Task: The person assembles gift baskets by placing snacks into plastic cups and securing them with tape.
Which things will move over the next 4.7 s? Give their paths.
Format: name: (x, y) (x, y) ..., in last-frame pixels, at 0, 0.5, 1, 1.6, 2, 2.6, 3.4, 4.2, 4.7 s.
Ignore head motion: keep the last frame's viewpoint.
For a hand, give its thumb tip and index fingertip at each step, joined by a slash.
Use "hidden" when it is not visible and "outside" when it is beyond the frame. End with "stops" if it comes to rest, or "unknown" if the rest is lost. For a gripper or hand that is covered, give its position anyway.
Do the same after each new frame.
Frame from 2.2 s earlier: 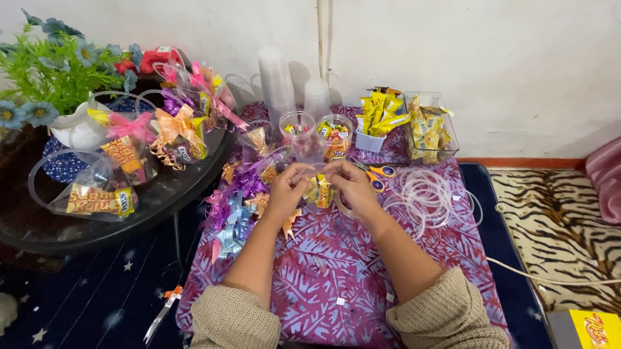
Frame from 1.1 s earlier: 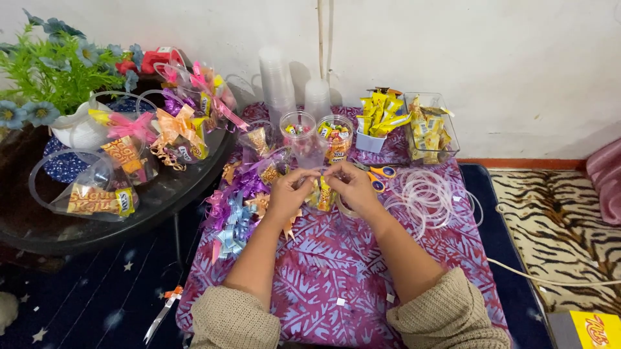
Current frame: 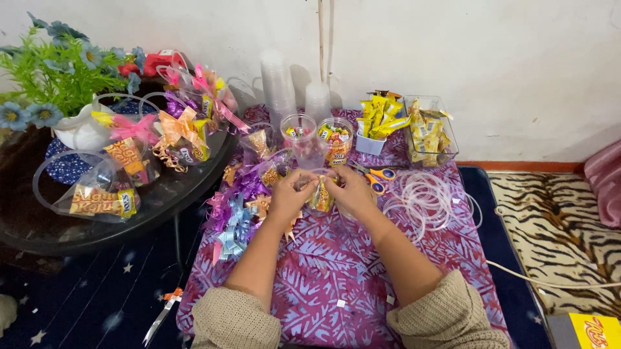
right hand: (322, 181)/(327, 178) (327, 182)/(329, 181) (329, 181)/(329, 181) (328, 182)/(329, 180) (324, 184)/(328, 178) (327, 170)/(327, 176) (365, 166)/(366, 166) (356, 171)/(356, 157) (354, 168)/(363, 156)

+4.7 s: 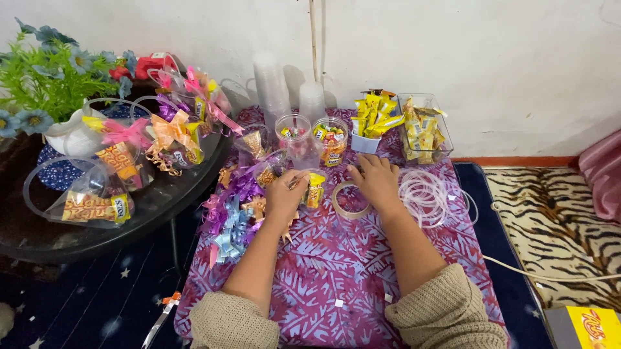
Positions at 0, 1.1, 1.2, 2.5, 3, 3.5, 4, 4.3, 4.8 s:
right hand: (349, 168)/(358, 156) (347, 168)/(361, 151) (347, 166)/(360, 151) (365, 154)/(363, 145) (366, 152)/(363, 145) (371, 149)/(374, 146) stops

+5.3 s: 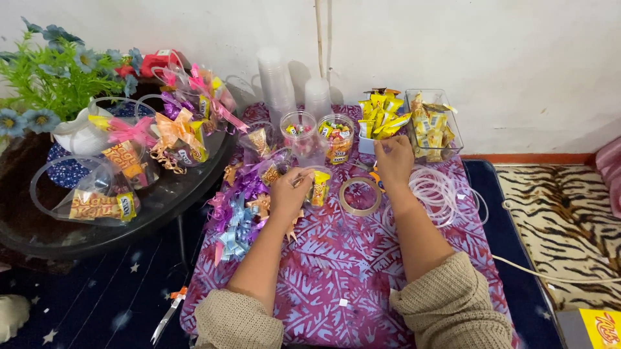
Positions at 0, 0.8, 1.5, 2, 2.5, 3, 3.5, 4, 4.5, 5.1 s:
roll of clear tape: (360, 196) (358, 195) (356, 195) (357, 192) (347, 197) (341, 204) stops
left hand: (313, 177)/(314, 172) (314, 177)/(313, 172) (313, 176)/(312, 171) (311, 175)/(311, 171) (309, 173)/(309, 170) (314, 175)/(309, 168) (317, 180)/(310, 182) (316, 183)/(310, 183) (316, 183)/(310, 183) (318, 178)/(301, 158)
right hand: (379, 141)/(379, 146) (352, 148)/(350, 149) (361, 143)/(359, 143) (368, 137)/(360, 132) (334, 175)/(322, 171) (318, 178)/(312, 171) (317, 174)/(311, 171) (318, 176)/(315, 172) (318, 176)/(316, 166) (316, 174)/(316, 163)

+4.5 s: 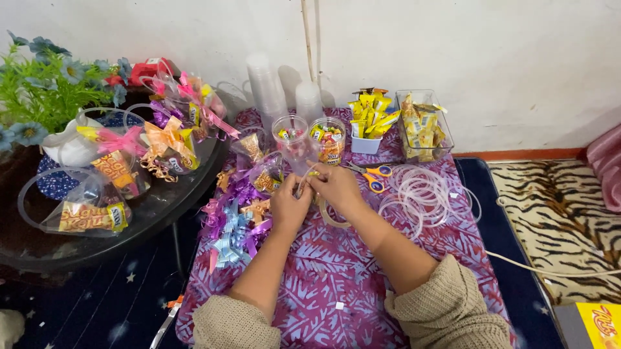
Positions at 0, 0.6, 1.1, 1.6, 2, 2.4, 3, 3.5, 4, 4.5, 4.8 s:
roll of clear tape: (337, 208) (336, 208) (339, 209) (338, 209) (336, 209) (337, 209) (339, 211) (334, 205) (339, 199) (343, 196) (344, 198)
left hand: (308, 187)/(303, 188) (309, 183)/(292, 163) (311, 188)/(307, 163) (312, 186)/(307, 176) (309, 183)/(307, 177) (311, 186)/(310, 184) (312, 182)/(310, 181) (302, 178)/(300, 184) (301, 180)/(298, 184) (305, 179)/(303, 186) (307, 180)/(305, 185)
right hand: (310, 180)/(308, 170) (308, 178)/(307, 168) (311, 174)/(312, 169) (312, 172)/(310, 165) (314, 180)/(311, 165) (313, 180)/(312, 165) (315, 183)/(310, 166) (315, 179)/(301, 170) (341, 161)/(334, 159) (346, 157)/(342, 147) (353, 149)/(342, 143)

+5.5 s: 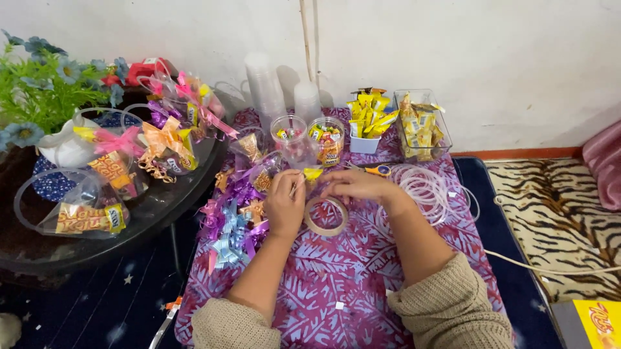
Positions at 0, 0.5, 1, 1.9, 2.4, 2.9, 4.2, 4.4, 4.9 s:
roll of clear tape: (326, 215) (328, 213) (349, 213) stops
orange and blue scissors: (370, 171) (370, 171) (370, 171) (367, 172) (365, 173) (363, 167) (335, 193) stops
right hand: (332, 190)/(319, 181) (325, 204)/(323, 194) (350, 202)/(348, 195) (370, 178)/(378, 168) (370, 182)/(383, 168) (367, 181)/(380, 167) (343, 208)/(358, 201) stops

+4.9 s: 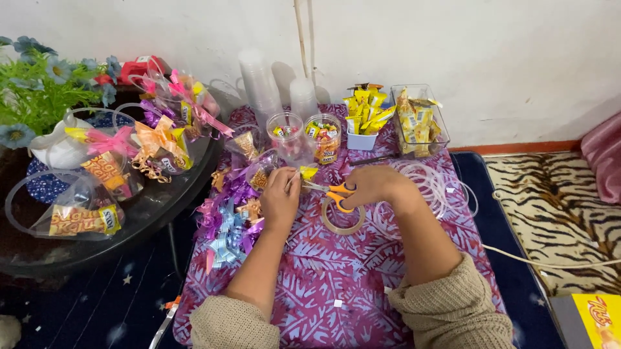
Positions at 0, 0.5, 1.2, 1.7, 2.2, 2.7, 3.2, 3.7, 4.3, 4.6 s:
orange and blue scissors: (332, 192) (330, 192) (331, 194) (333, 190) (339, 189) (358, 163) (356, 168) stops
right hand: (340, 206)/(356, 198) (338, 206)/(355, 198) (341, 210)/(354, 199) (344, 198)/(354, 195) (350, 199)/(359, 193) (365, 174)/(374, 159) (345, 168)/(346, 163) (308, 189)/(311, 188) (312, 200)/(315, 198) (312, 200)/(318, 199)

